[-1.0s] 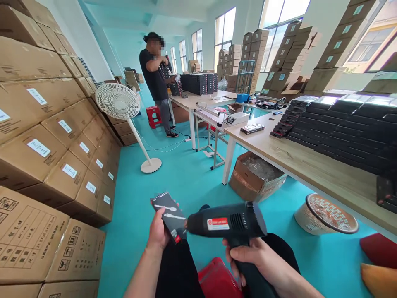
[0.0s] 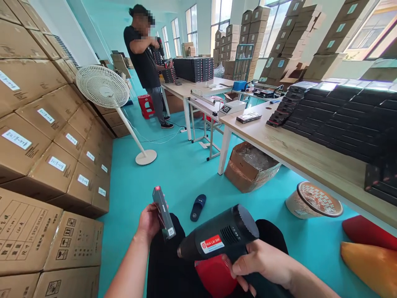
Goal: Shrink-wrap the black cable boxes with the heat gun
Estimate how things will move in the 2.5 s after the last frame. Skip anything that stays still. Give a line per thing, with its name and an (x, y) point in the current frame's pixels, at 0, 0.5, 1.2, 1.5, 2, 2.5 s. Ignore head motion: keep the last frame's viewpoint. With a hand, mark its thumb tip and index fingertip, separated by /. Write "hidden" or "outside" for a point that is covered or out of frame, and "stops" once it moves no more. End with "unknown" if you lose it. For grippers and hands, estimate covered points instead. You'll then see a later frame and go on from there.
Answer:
black heat gun: (221, 236) (206, 228) (201, 218) (200, 208) (210, 197) (206, 226)
black cable box: (164, 213) (170, 215) (167, 220) (168, 218) (165, 215) (155, 210)
left hand: (160, 205)/(164, 195) (165, 208)/(176, 203) (161, 200)/(172, 198) (162, 200)/(169, 200) (154, 197)/(166, 192) (141, 208)/(151, 197)
right hand: (236, 272)/(234, 274) (223, 262)/(218, 258) (204, 246)/(203, 245) (200, 234)/(196, 231) (217, 219)/(213, 216) (206, 258)/(208, 265)

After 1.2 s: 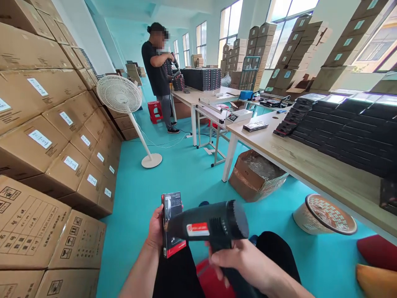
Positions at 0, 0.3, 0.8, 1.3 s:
black heat gun: (210, 224) (209, 214) (219, 203) (214, 232)
black cable box: (173, 224) (175, 222) (171, 219) (161, 213)
left hand: (168, 204)/(178, 202) (169, 204)/(176, 204) (162, 201)/(173, 196) (148, 210)/(158, 200)
right hand: (213, 252)/(211, 252) (209, 240)/(204, 237) (226, 227)/(221, 223) (215, 265)/(216, 273)

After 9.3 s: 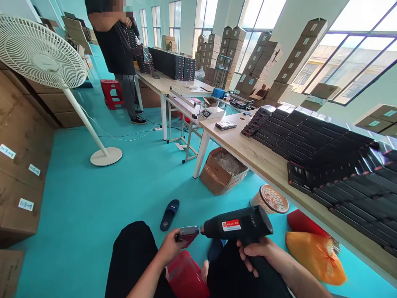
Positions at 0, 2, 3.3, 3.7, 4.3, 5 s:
black heat gun: (239, 226) (207, 215) (210, 249) (239, 225) (213, 246) (225, 213)
black cable box: (187, 235) hidden (175, 227) (177, 232) (179, 224) (175, 218)
right hand: (248, 249)/(242, 246) (213, 247)/(210, 241) (216, 271)/(219, 271) (237, 241)/(229, 240) (220, 266)/(215, 263) (229, 245)/(223, 238)

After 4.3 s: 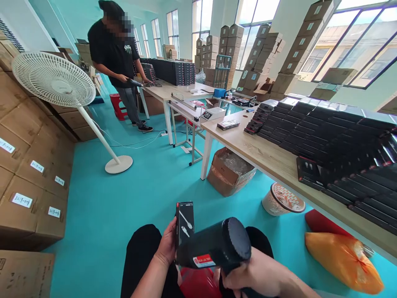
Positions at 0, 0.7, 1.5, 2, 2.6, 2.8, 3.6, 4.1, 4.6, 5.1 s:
black heat gun: (216, 248) (226, 214) (237, 209) (243, 205) (243, 207) (219, 208) (216, 240) (222, 188) (224, 189) (217, 215)
black cable box: (185, 227) (180, 221) (173, 217) (174, 219) (182, 227) (179, 229) (179, 221) (179, 223) (176, 220) (174, 217)
left hand: (181, 216)/(189, 218) (175, 210)/(184, 209) (168, 203)/(180, 201) (166, 204)/(180, 201) (176, 209)/(188, 209) (176, 209)/(186, 210) (174, 206)/(185, 207) (174, 207)/(185, 208) (170, 207)/(182, 206) (167, 201)/(179, 198)
right hand: (222, 269)/(218, 265) (230, 247)/(226, 240) unknown

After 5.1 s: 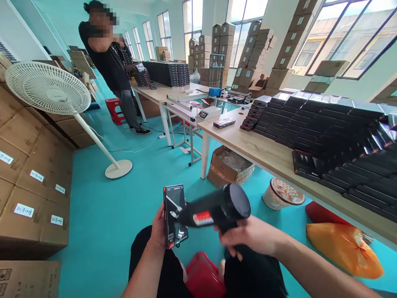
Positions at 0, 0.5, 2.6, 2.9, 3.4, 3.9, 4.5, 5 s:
black heat gun: (216, 210) (221, 215) (218, 215) (226, 209) (223, 208) (219, 206) (205, 210) (240, 215)
black cable box: (176, 216) (169, 208) (161, 211) (158, 211) (157, 201) (168, 212) (171, 222) (168, 226)
left hand: (167, 202)/(179, 197) (157, 199)/(172, 191) (148, 208)/(157, 201) (149, 207)/(154, 199) (149, 202)/(150, 195) (164, 208)/(166, 201) (168, 211)/(170, 207) (164, 207)/(177, 202)
right hand: (222, 240)/(219, 236) (219, 247)/(217, 245) (212, 239)/(209, 235) (218, 230)/(215, 228) unknown

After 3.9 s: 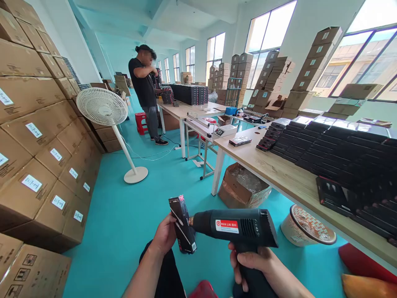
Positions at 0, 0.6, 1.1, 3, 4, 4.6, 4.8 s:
black heat gun: (236, 227) (221, 228) (258, 242) (243, 215) (227, 211) (230, 246) (230, 241)
black cable box: (182, 224) (184, 236) (181, 239) (190, 236) (185, 234) (178, 224) (177, 223)
left hand: (179, 220)/(181, 213) (182, 224)/(184, 220) (179, 218)/(191, 216) (185, 218)/(191, 219) (183, 216)/(190, 219) (170, 211)/(184, 205) (170, 211)/(183, 205)
right hand: (237, 253)/(230, 250) (229, 262)/(227, 258) (260, 258)/(251, 258) (233, 235)/(228, 234) (227, 242)/(223, 239) (223, 291)/outside unknown

